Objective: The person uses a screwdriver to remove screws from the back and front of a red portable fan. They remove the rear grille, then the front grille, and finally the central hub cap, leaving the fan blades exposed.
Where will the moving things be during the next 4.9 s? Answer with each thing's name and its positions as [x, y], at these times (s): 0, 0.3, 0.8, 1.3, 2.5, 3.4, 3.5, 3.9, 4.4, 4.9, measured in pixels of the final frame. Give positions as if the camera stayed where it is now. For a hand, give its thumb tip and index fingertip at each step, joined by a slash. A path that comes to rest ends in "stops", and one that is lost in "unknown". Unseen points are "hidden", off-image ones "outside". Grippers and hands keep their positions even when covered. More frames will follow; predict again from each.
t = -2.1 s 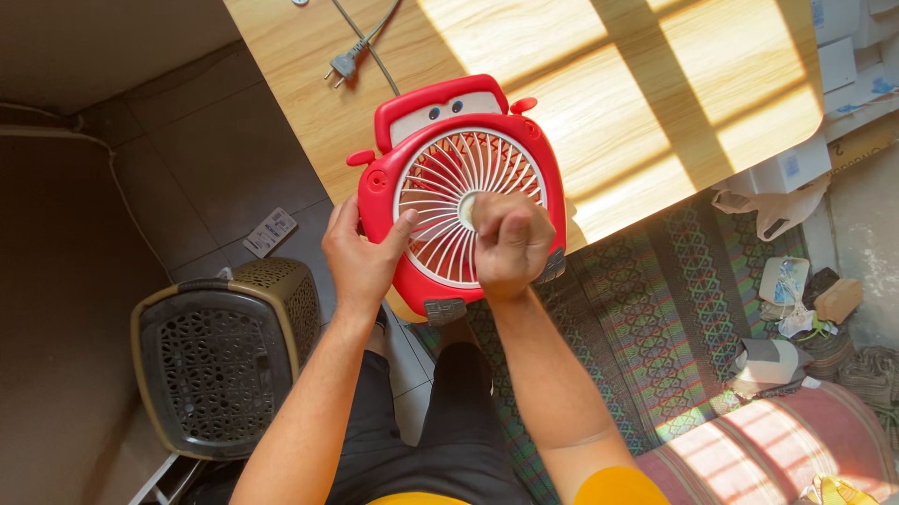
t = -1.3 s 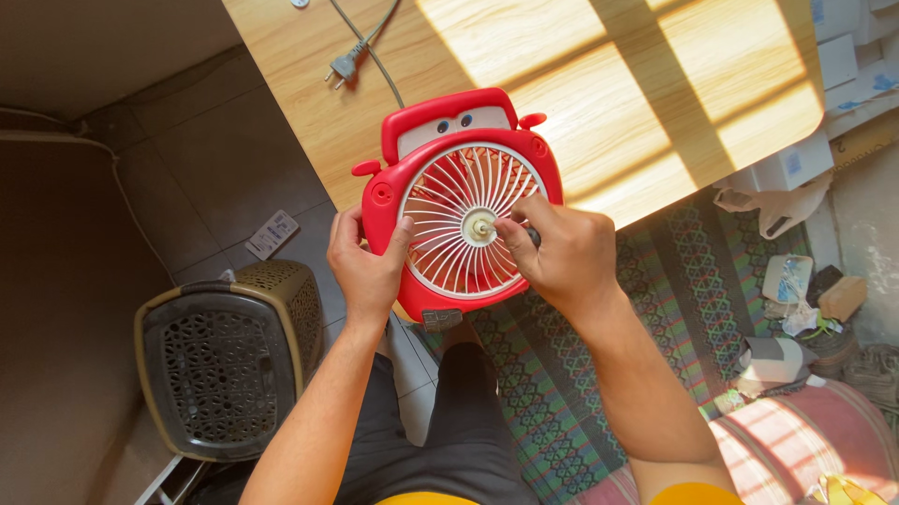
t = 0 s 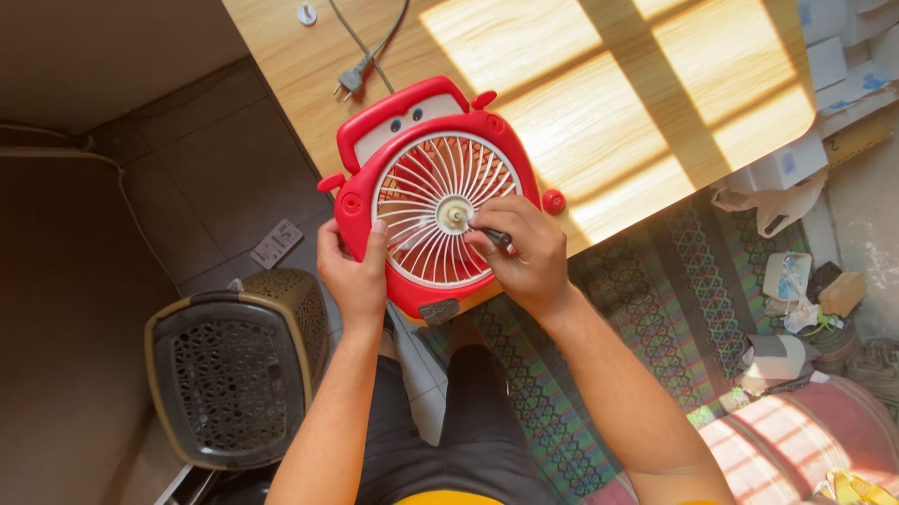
red car-shaped portable fan: [438, 203] [438, 207] [440, 212] [440, 212] [438, 213] [440, 222] [441, 218] [439, 216] [435, 219] [439, 225]
small black-handled screwdriver: [492, 234] [482, 234] [483, 221] [483, 228] [466, 230] [468, 256] [474, 244] [472, 235] [470, 244] [461, 261]
right hand: [464, 237]/[480, 220] [460, 242]/[466, 226] [466, 228]/[477, 201] [477, 229]/[484, 206] [458, 239]/[454, 209] [472, 266]/[457, 246] [479, 245]/[464, 229] [461, 243]/[478, 222] [456, 250]/[465, 232] [457, 279]/[444, 261]

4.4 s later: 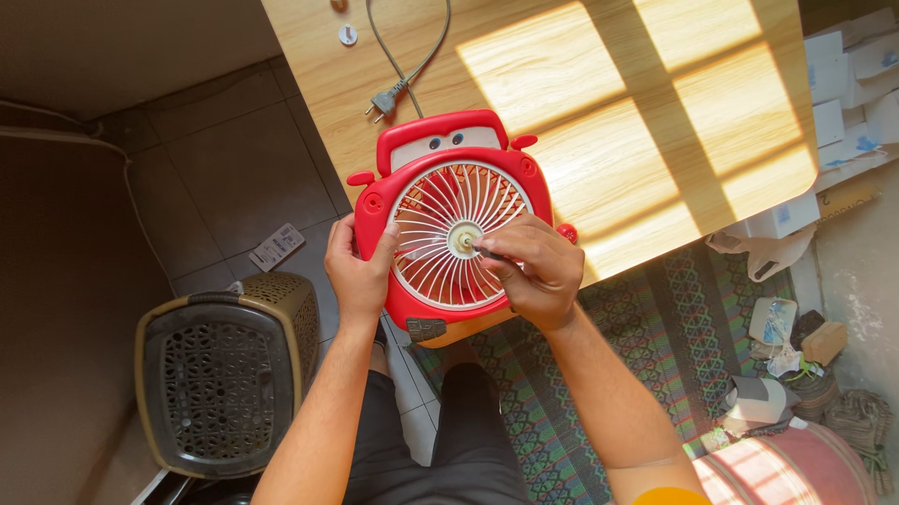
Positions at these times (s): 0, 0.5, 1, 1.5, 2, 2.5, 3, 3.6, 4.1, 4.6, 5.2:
red car-shaped portable fan: [452, 227] [455, 233] [452, 231] [455, 228] [452, 231] [449, 225] [450, 229] [449, 225] [450, 226] [454, 226] [478, 231]
small black-handled screwdriver: [490, 252] [480, 268] [487, 254] [490, 266] [493, 247] [491, 246] [491, 263] [493, 246] [492, 249] [494, 247] [545, 272]
left hand: [394, 226]/[377, 216] [394, 226]/[377, 214] [395, 227]/[377, 215] [394, 230]/[377, 218] [393, 229]/[374, 217] [390, 226]/[371, 214] [389, 228]/[372, 216] [391, 226]/[370, 216] [392, 228]/[373, 217] [396, 228]/[373, 220] [445, 243]/[409, 204]
right hand: [476, 258]/[487, 241] [475, 285]/[464, 266] [483, 264]/[495, 246] [473, 262]/[486, 248] [494, 249]/[492, 233] [486, 254]/[499, 231] [490, 262]/[481, 249] [496, 257]/[507, 230] [485, 259]/[493, 236] [505, 252]/[497, 237] [534, 271]/[536, 256]

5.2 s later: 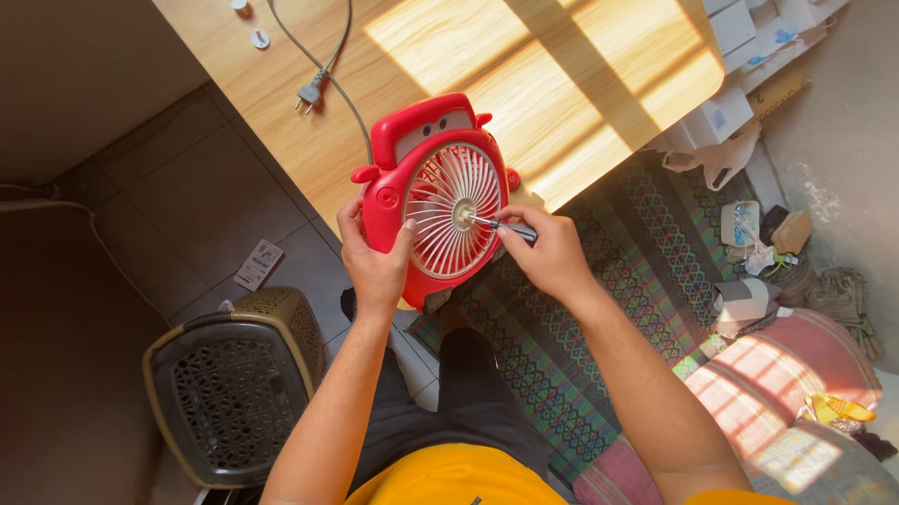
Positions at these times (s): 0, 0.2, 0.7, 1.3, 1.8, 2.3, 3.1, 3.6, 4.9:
small black-handled screwdriver: [510, 227] [502, 229] [494, 225] [501, 226] [484, 227] [497, 227] [503, 231] [507, 233] [488, 213]
left hand: [410, 223]/[367, 194] [419, 232]/[375, 202] [427, 237]/[376, 192] [427, 235]/[377, 193] [429, 237]/[380, 193] [422, 234]/[369, 195] [426, 235]/[380, 193] [423, 234]/[372, 194] [405, 228]/[359, 197]
right hand: [499, 229]/[499, 215] [503, 226]/[500, 228] [493, 230]/[494, 228] [506, 222]/[499, 226] [494, 239]/[489, 228] [500, 224]/[484, 226] [510, 241]/[481, 218] [506, 224]/[490, 229] [458, 217]/[476, 203]

